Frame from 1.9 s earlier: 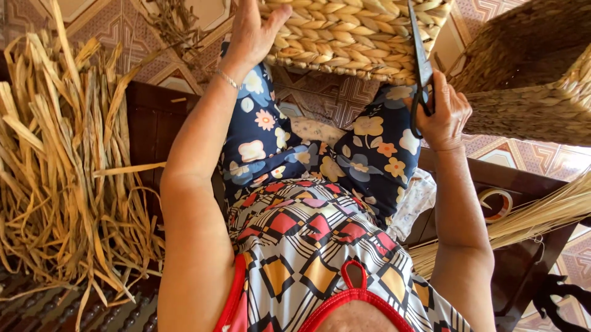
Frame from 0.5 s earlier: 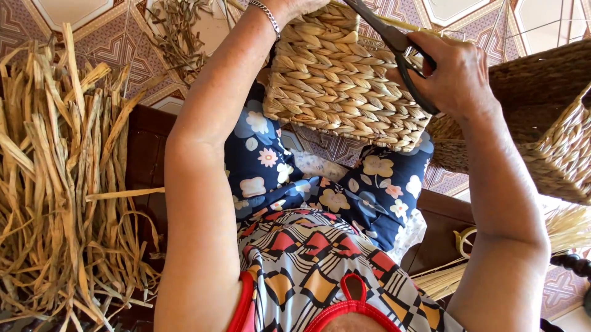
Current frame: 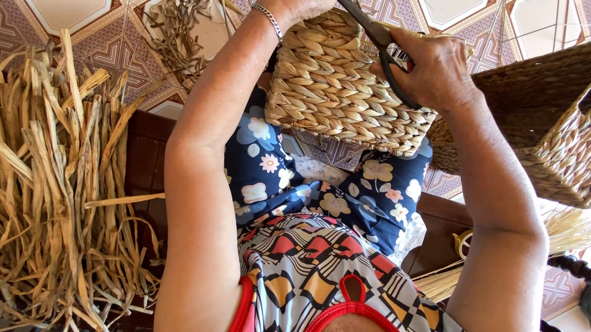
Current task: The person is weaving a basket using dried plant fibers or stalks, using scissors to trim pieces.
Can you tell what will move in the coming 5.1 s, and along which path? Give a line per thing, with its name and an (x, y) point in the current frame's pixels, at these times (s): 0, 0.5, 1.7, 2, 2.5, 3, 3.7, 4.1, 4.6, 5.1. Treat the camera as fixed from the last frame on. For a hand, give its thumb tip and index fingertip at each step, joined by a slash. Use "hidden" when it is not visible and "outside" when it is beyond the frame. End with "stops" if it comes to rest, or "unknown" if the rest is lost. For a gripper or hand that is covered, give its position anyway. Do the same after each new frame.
partly woven basket with wire frame: hidden (367, 90) (367, 70) (353, 70) (370, 54) (381, 60) (364, 60) (390, 65) (386, 67) (376, 68)
black-handled scissors: (380, 37) (484, 63) (482, 95) (486, 101) (517, 86) (532, 92) (538, 100) (553, 92) (506, 92) (504, 110)
right hand: (373, 68)/(388, 41) (466, 55)/(481, 39) (472, 105)/(470, 98) (480, 107)/(469, 106) (521, 84)/(511, 79) (549, 91)/(538, 76) (564, 94)/(550, 69) (561, 82)/(563, 61) (508, 96)/(514, 73) (501, 111)/(510, 94)

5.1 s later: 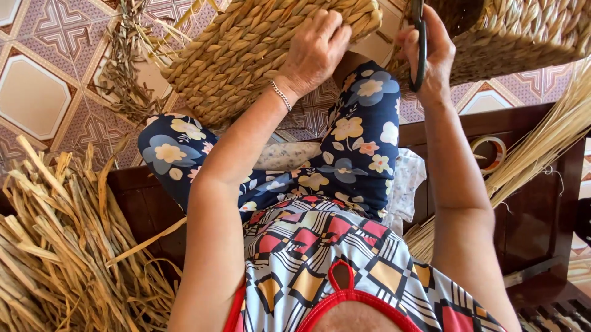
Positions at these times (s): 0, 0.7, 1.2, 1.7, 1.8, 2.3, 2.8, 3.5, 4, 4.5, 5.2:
partly woven basket with wire frame: (263, 51) (256, 53) (244, 52) (248, 52) (249, 52) (252, 56) (251, 56) (246, 62) (265, 46) (280, 34) (231, 29)
black-handled scissors: (417, 28) (419, 56) (370, 58) (368, 58) (390, 61) (402, 60) (391, 53) (357, 53) (375, 17) outside outside
left hand: (344, 44)/(344, 31) (347, 37)/(340, 30) (326, 38)/(324, 38) unknown
right hand: (412, 33)/(420, 5) (410, 86)/(439, 49) (378, 74)/(381, 44) (377, 77)/(386, 48) (395, 83)/(407, 52) (408, 77)/(421, 52) (393, 77)/(409, 46) (366, 75)/(375, 43) unknown

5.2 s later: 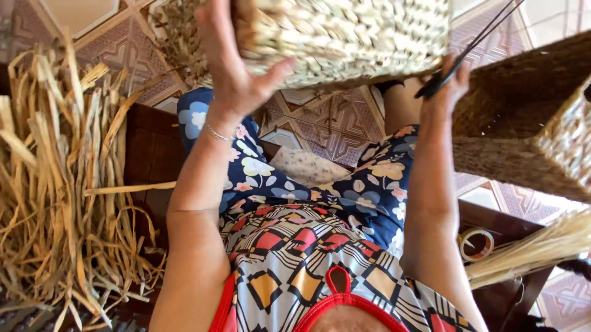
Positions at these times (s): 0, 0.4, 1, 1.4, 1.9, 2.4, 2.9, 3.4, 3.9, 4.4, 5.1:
partly woven basket with wire frame: (332, 37) (301, 46) (314, 50) (308, 49) (301, 50) (279, 52) (321, 64) (340, 94) (332, 79) (312, 81) (352, 114)
black-handled scissors: (454, 65) (418, 82) (370, 98) (367, 75) (381, 82) (356, 41) (431, 95) (424, 140) (464, 180) (447, 221) hidden
left hand: (289, 57)/outside (313, 66)/(279, 14) (331, 76)/(301, 28) (334, 80)/(305, 33) (334, 78)/(304, 34) (220, 36)/(183, 21) (261, 45)/(233, 22) (299, 80)/(265, 52) (296, 76)/(264, 51) (273, 69)/(245, 52) (297, 95)/(275, 80)
right hand: (455, 53)/(453, 50) (412, 77)/(411, 78) (360, 123)/(377, 101) (352, 102)/(374, 75) (365, 92)/(381, 73) (349, 55)/(376, 36) (416, 93)/(436, 78) (406, 130)/(422, 122) (429, 172)/(455, 169) (425, 235)/(449, 222) (393, 120)/(412, 107)

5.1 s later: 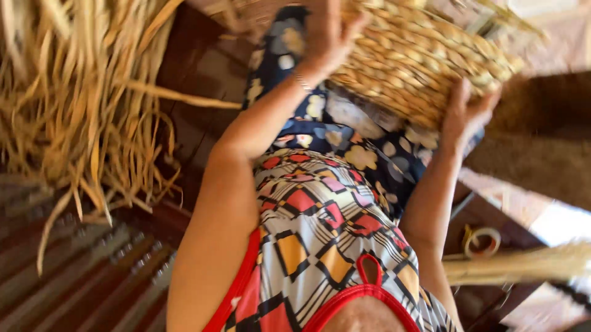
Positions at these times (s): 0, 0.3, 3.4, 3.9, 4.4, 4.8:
partly woven basket with wire frame: (420, 60) (427, 24) (410, 45) (412, 49) (418, 52) (419, 49)
long dried fiber strand: hidden hidden (419, 126) (476, 187) (467, 173) (485, 166)
left hand: (363, 15)/outside outside (461, 4)/(454, 7) (433, 1)/(447, 6) (439, 21)/outside unknown
right hand: (464, 82)/(495, 71) (493, 68)/(517, 63) (518, 33)/(526, 27) (524, 49)/(526, 42) (491, 33)/(493, 28) (517, 46)/(514, 48)

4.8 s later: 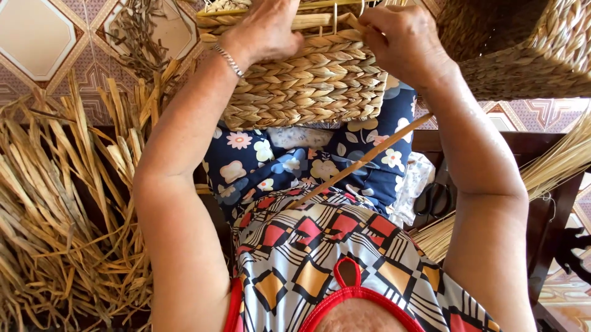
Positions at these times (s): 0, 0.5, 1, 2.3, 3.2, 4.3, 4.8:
partly woven basket with wire frame: (297, 69) (297, 67) (294, 66) (291, 55) (283, 58) (281, 56) (277, 57)
long dried fiber strand: (411, 126) (397, 115) (378, 125) (378, 113) (389, 112) (471, 107) (410, 108)
right hand: (366, 26)/(365, 28) (348, 22)/(348, 23) (328, 46)/(346, 20) (361, 12)/(364, 2) (377, 30)/(391, 43) (418, 7)/(423, 6) (376, 27)/(391, 23)

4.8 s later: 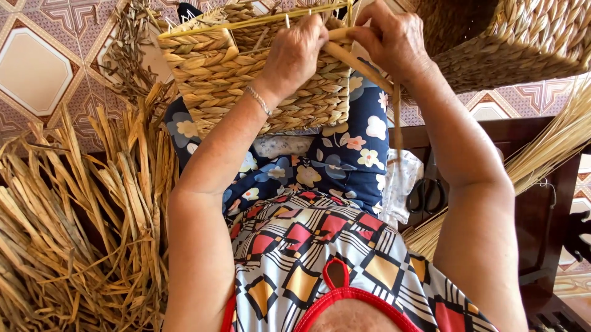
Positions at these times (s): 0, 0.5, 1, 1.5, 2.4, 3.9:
partly woven basket with wire frame: (259, 72) (256, 73) (254, 69) (254, 72) (259, 68) (249, 65)
long dried fiber strand: (397, 106) (391, 117) (391, 113) (370, 69) (355, 70) (363, 21)
left hand: (325, 35)/(320, 33) (331, 16)/outside (338, 14)/outside (358, 39)/(334, 23) (287, 23)/(294, 15) outside/(328, 19)
right hand: (352, 31)/(366, 25) (357, 40)/(364, 31) (349, 38)/(353, 31) (353, 17)/(355, 8) (377, 22)/(385, 10) (373, 19)/(374, 28)

